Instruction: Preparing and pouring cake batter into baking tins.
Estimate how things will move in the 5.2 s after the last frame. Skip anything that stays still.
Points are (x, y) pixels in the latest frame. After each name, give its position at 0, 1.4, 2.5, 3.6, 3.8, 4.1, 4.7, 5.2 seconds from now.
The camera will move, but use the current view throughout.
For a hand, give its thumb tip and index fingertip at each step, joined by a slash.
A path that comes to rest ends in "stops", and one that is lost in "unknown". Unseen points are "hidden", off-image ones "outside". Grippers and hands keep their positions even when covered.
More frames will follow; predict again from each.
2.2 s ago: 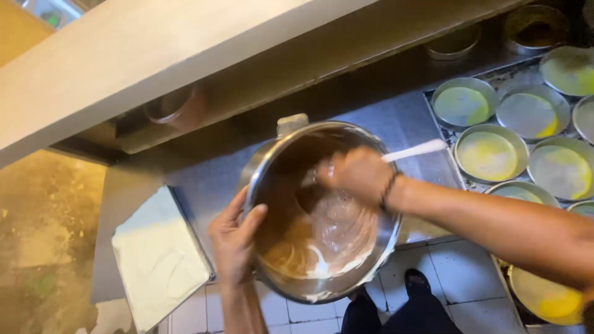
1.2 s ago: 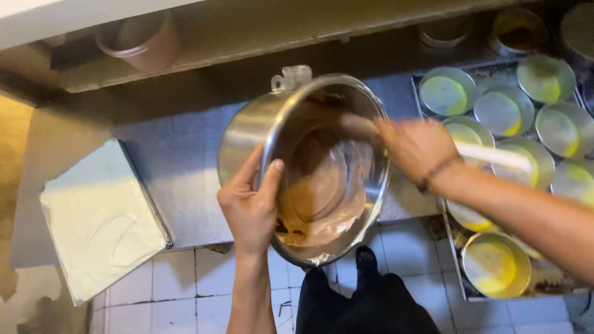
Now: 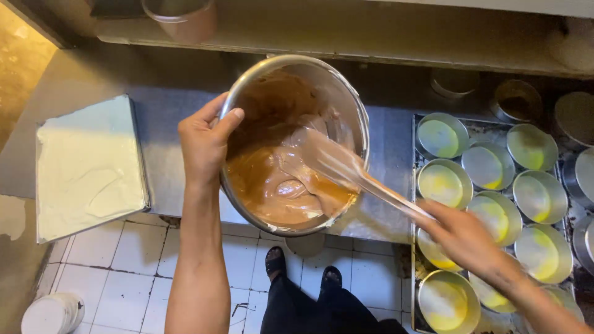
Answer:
steel mixing bowl: (294, 146) (312, 177) (310, 184) (296, 190) (297, 187) (304, 174) (294, 160) (309, 164)
white long-handled spatula: (390, 197) (320, 282) (297, 274) (305, 204) (280, 248) (357, 194) (354, 204) (336, 222)
left hand: (238, 116)/(233, 94) (216, 166)/(224, 154) (212, 187)/(222, 169) (211, 194)/(205, 170) (219, 180)/(213, 163) (234, 170)/(226, 146) (251, 160)/(243, 139) (273, 172)/(266, 154)
right hand: (417, 220)/(413, 215) (296, 269)/(296, 280) (276, 242)/(268, 245) (299, 169)/(292, 161) (261, 216)/(257, 206) (352, 188)/(333, 170) (364, 209)/(353, 199) (320, 185)/(315, 199)

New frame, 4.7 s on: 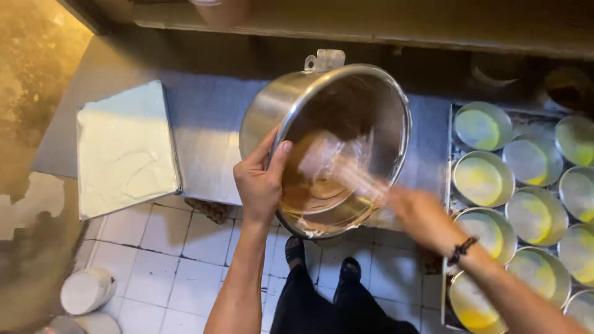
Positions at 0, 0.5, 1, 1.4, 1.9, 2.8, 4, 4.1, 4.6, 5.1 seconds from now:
steel mixing bowl: (329, 150) (345, 154) (360, 152) (351, 148) (364, 150) (364, 155) (356, 131) (357, 129) (341, 115) (327, 111)
white long-handled spatula: (385, 197) (366, 214) (326, 221) (454, 180) (397, 141) (376, 170) (408, 211) (403, 190) (421, 207) (410, 172)
left hand: (287, 149)/(279, 128) (308, 162)/(301, 144) (310, 152)/(303, 133) (293, 130)/(285, 112) (309, 119)/(304, 99) (318, 121)/(317, 100) (338, 103)/(334, 87) (336, 99)/(332, 85) (293, 74)/(290, 61) (274, 70)/(271, 56)
right hand: (395, 203)/(384, 192) (350, 177)/(345, 190) (316, 178)/(316, 196) (428, 164)/(424, 161) (361, 134)/(361, 137) (345, 170)/(350, 179) (370, 193)/(376, 198) (357, 181)/(370, 172) (436, 231)/(416, 193) (421, 179)/(415, 185)

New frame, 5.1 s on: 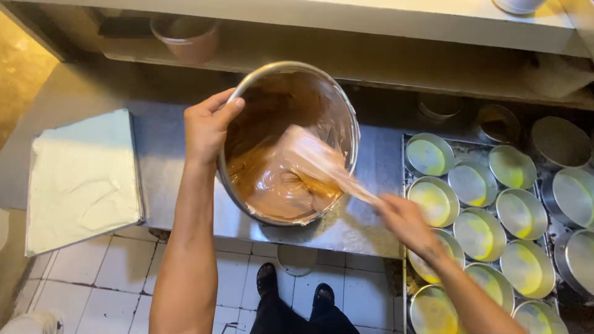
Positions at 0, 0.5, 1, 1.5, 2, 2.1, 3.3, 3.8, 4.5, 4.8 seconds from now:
steel mixing bowl: (289, 143) (290, 145) (283, 145) (304, 150) (285, 144) (281, 142) (268, 140) (263, 138) (272, 141) (284, 159)
white long-handled spatula: (367, 197) (415, 254) (460, 245) (471, 248) (333, 199) (340, 209) (346, 210) (439, 220) (380, 256) (339, 263)
left hand: (239, 106)/(236, 93) (231, 106)/(227, 95) (213, 108)/(209, 97) (244, 118)/(238, 105) (222, 108)/(220, 96) (219, 107)/(217, 96) (198, 113)/(190, 106) (188, 112)/(182, 104) (193, 112)/(193, 105) (198, 146)/(197, 134)
right hand: (376, 204)/(372, 209) (416, 251)/(428, 269) (456, 247)/(466, 243) (456, 251)/(456, 242) (348, 218)/(347, 206) (349, 228)/(349, 213) (350, 212)/(358, 228) (446, 233)/(450, 225) (406, 274)/(410, 286) (357, 274)/(336, 258)

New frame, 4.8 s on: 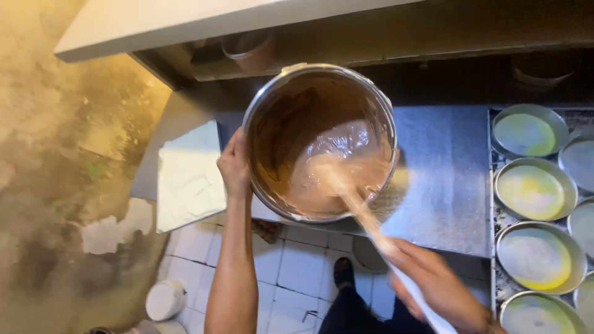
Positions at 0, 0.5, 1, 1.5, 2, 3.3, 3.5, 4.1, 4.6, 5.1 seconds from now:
steel mixing bowl: (320, 143) (346, 163) (346, 165) (345, 168) (341, 166) (335, 145) (326, 134) (325, 139) (321, 141) (339, 144)
white long-handled spatula: (381, 243) (351, 201) (397, 205) (355, 229) (347, 233) (429, 236) (469, 277) outside outside outside
baking tray of small round tins: (549, 223) (549, 223) (549, 223) (549, 223) (549, 223) (549, 223) (549, 223) outside outside (496, 229)
left hand: (242, 136)/(245, 127) (268, 153)/(273, 145) (263, 156)/(271, 147) (268, 157)/(269, 147) (259, 158)/(267, 147) (271, 150)/(268, 145) (263, 134)/(267, 146) (276, 154)/(271, 132) (268, 161)/(261, 129) (286, 163)/(278, 125)
right hand: (399, 254)/(379, 239) (351, 175)/(346, 190) (399, 184)/(385, 191) (357, 205)/(345, 212) (341, 208)/(329, 207) (448, 252)/(438, 242) (492, 298)/(482, 286) outside outside outside

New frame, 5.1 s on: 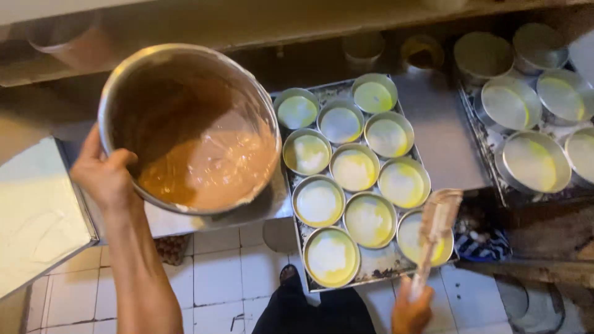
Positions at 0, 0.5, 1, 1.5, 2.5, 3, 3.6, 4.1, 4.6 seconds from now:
steel mixing bowl: (189, 129) (211, 154) (215, 154) (223, 158) (228, 134) (227, 134) (227, 142) (226, 141) (238, 148)
white long-handled spatula: (425, 264) (383, 194) (357, 182) (343, 205) (338, 170) (415, 113) (400, 122) (401, 132) (349, 153)
left hand: (129, 159)/(104, 117) (152, 170)/(137, 133) (178, 148)/(173, 115) (185, 150)/(182, 119) (172, 116)/(158, 91) (170, 121)/(151, 96) (166, 132)/(145, 107) (168, 128)/(151, 111) (199, 132)/(186, 111)
right hand: (407, 279)/(417, 289) (405, 203)/(402, 190) (342, 179)/(344, 169) (346, 209)/(348, 197) (368, 176)/(354, 172) (428, 125)/(429, 117) (412, 128)/(409, 131) (412, 138)/(400, 138) (339, 156)/(333, 146)

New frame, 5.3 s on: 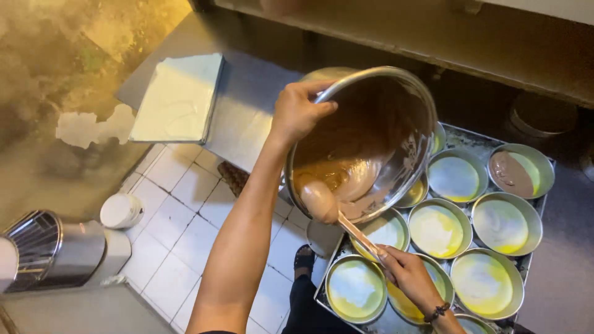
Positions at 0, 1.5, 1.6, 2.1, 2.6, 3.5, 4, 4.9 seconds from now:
steel mixing bowl: (360, 145) (352, 136) (352, 135) (353, 144) (363, 144) (346, 137) (351, 133) (352, 149)
white long-handled spatula: (371, 249) (537, 231) (496, 226) (444, 247) (370, 254) (555, 234) (581, 233) (426, 233)
left hand: (329, 109)/(334, 87) (312, 100)/(310, 76) (316, 101)/(314, 78) (320, 110)/(327, 87) (329, 109)/(332, 86) (306, 103)/(306, 76) (314, 100)/(310, 75) (322, 120)/(328, 96)
right hand: (384, 256)/(374, 251) (549, 252)/(537, 247) (516, 253)/(509, 241) (434, 245)/(435, 233) (381, 258)/(371, 254) (556, 242)/(562, 245) outside/(573, 248) (431, 240)/(430, 226)

